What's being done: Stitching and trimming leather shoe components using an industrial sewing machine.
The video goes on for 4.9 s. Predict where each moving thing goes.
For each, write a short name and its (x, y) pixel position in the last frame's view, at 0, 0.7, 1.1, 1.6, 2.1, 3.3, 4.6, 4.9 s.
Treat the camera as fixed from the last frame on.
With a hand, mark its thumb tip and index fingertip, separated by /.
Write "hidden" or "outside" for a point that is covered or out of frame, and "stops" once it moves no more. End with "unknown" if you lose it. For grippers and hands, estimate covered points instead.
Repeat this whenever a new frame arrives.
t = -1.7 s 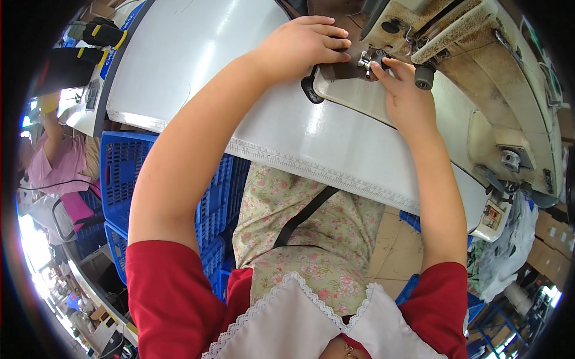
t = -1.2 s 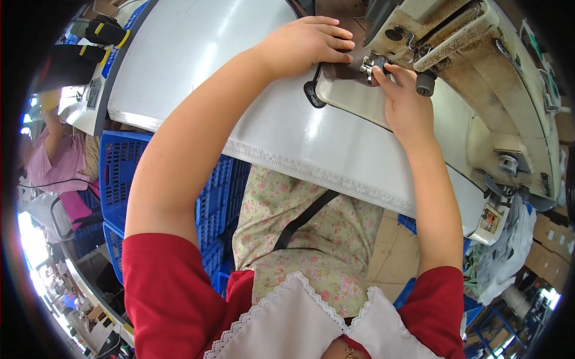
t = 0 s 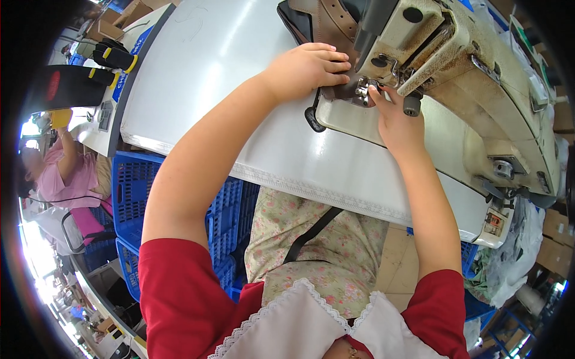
brown leather boot upper: (328, 31) (328, 32) (325, 30) (293, 37) (296, 32) (252, 56) (235, 63) (223, 77)
orange-handled thread snips: (493, 222) (493, 222) (493, 222) (493, 222) (494, 228) (380, 150) (298, 93) (317, 81)
left hand: (316, 75)/(349, 77) (320, 78)/(349, 79) (320, 78)/(341, 78) (305, 81)/(328, 76) (315, 89)/(333, 78) (273, 104)/(284, 81) (250, 121)/(267, 95) (222, 145)/(244, 118)
right hand: (386, 107)/(370, 86) (384, 106)/(371, 91) (381, 104)/(370, 87) (450, 177)/(450, 165) (488, 226)/(493, 222) (354, 141)/(368, 119) (314, 105)/(312, 96) (315, 97)/(323, 67)

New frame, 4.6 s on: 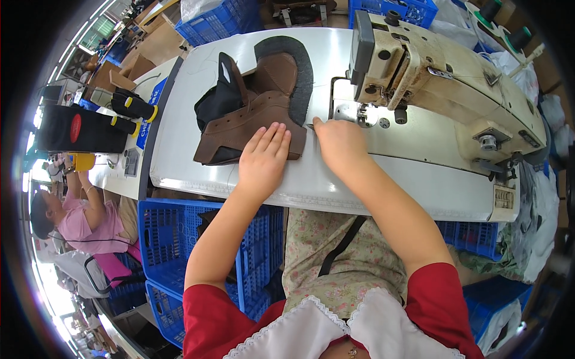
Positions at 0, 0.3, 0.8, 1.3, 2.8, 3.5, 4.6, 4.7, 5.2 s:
brown leather boot upper: (256, 108) (247, 121) (246, 127) (249, 128) (250, 127) (248, 127) (191, 128) (192, 126) (203, 124)
orange-handled thread snips: (312, 127) (328, 113) (313, 124) (306, 123) (309, 121) (309, 117) hidden hidden (301, 123)
left hand: (276, 155)/(287, 132) (256, 178)/(272, 152) (262, 184)/(272, 161) (263, 184)/(273, 162) (265, 185)/(274, 163) (265, 186)/(273, 164) (207, 192)/(189, 165) (209, 191)/(192, 165) (210, 195)/(194, 166)
right hand: (326, 134)/(323, 127) (327, 126)/(329, 102) (310, 132)/(319, 121) (305, 130)/(312, 120) (314, 130)/(318, 124) (314, 124)/(320, 121) (237, 116)/(248, 109) (234, 113)/(244, 107) (298, 128)/(304, 118)

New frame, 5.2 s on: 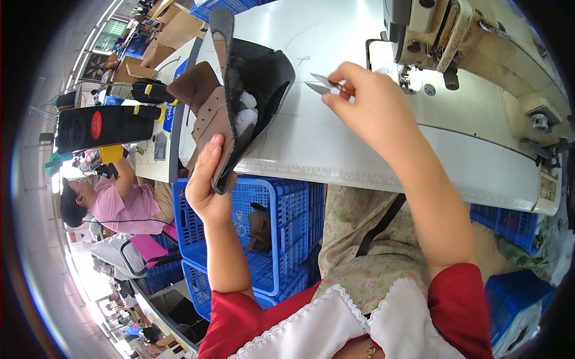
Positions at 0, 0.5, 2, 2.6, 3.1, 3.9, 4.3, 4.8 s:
brown leather boot upper: (229, 101) (195, 180) (239, 210) stops
orange-handled thread snips: (331, 87) (344, 126) (343, 64) (339, 107) (464, 141) (550, 193) stops
brown leather boot upper: hidden hidden (344, 302) (301, 344) (311, 241) (426, 206) (430, 234) (426, 248)
left hand: (238, 174)/(216, 146) (178, 247)/(154, 225) (350, 301)/(353, 305) outside/(290, 356) (321, 309)/(324, 309) (357, 287)/(367, 281) (355, 302)/(380, 297) (394, 227)/(385, 182)
right hand: (331, 95)/(336, 84) (342, 130)/(346, 115) (344, 64)/(345, 57) (340, 100)/(333, 88) (509, 174)/(506, 157) (513, 158)/(509, 138) (495, 184)/(491, 157) (486, 218)/(489, 199)

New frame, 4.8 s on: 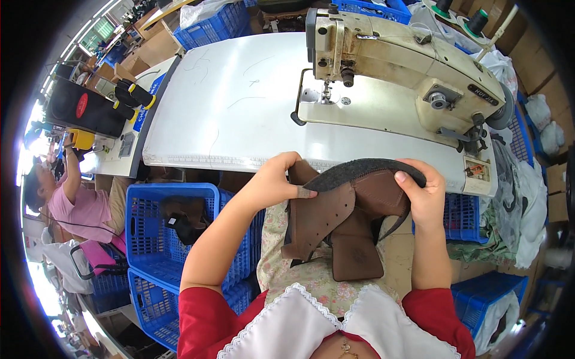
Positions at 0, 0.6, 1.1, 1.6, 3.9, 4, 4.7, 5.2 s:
brown leather boot upper: (349, 214) (331, 219) (354, 228) (328, 237) (311, 154) (309, 150) (316, 149) (320, 145)
left hand: (317, 200)/(307, 168) (305, 209)/(314, 193) (331, 245)/(335, 241) (316, 263)/(326, 254) (311, 119)/(301, 104) (309, 117)/(297, 100) (314, 105)/(305, 90) (311, 155)/(310, 120)
right hand: (396, 176)/(395, 162) (369, 228)/(375, 213) (342, 241)/(324, 237) (295, 247)/(282, 247) (343, 126)/(345, 120) (330, 134)/(338, 143) (327, 146)/(331, 132) (306, 149)/(328, 135)

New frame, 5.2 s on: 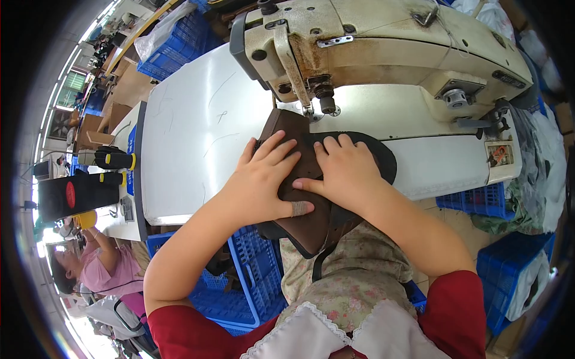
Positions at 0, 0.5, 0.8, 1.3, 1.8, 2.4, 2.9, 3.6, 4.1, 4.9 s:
brown leather boot upper: (316, 180) (316, 178) (317, 180) (319, 180) (325, 178) (328, 178) (326, 179) (326, 176) (325, 170) (323, 171)
left hand: (307, 201)/(296, 156) (310, 189)/(295, 154) (306, 182)/(303, 147) (305, 173)/(303, 140) (307, 173)/(311, 140) stops
right hand: (301, 185)/(324, 156) (320, 140)/(332, 123) (330, 134)/(342, 125) (329, 120)/(334, 117) (326, 132)/(337, 119) (326, 124)/(335, 120) (324, 124)/(333, 117) (322, 115)/(331, 107) stops

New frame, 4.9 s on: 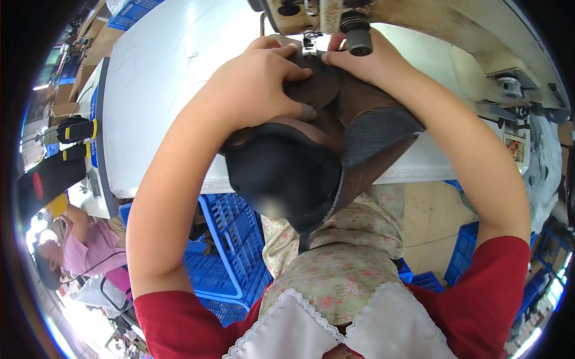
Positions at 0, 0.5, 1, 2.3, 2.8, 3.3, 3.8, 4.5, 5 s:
brown leather boot upper: (319, 130) (317, 132) (318, 131) (298, 120) (286, 112) (279, 106) (288, 97) (273, 82) (262, 85)
left hand: (302, 111)/(303, 69) (297, 114)/(301, 69) (296, 114)/(299, 77) (277, 98)/(289, 65) (271, 93)/(291, 61) (266, 83)/(290, 55) (240, 111)/(269, 80) (330, 155)/(313, 85) (334, 156)/(313, 92)
right hand: (325, 60)/(334, 50) (315, 60)/(331, 50) (324, 60)/(332, 55) (329, 55)/(335, 47) (331, 61)/(342, 52) (328, 56)/(337, 48) (333, 63)/(336, 53) (332, 67)/(325, 60) (335, 72)/(328, 64)

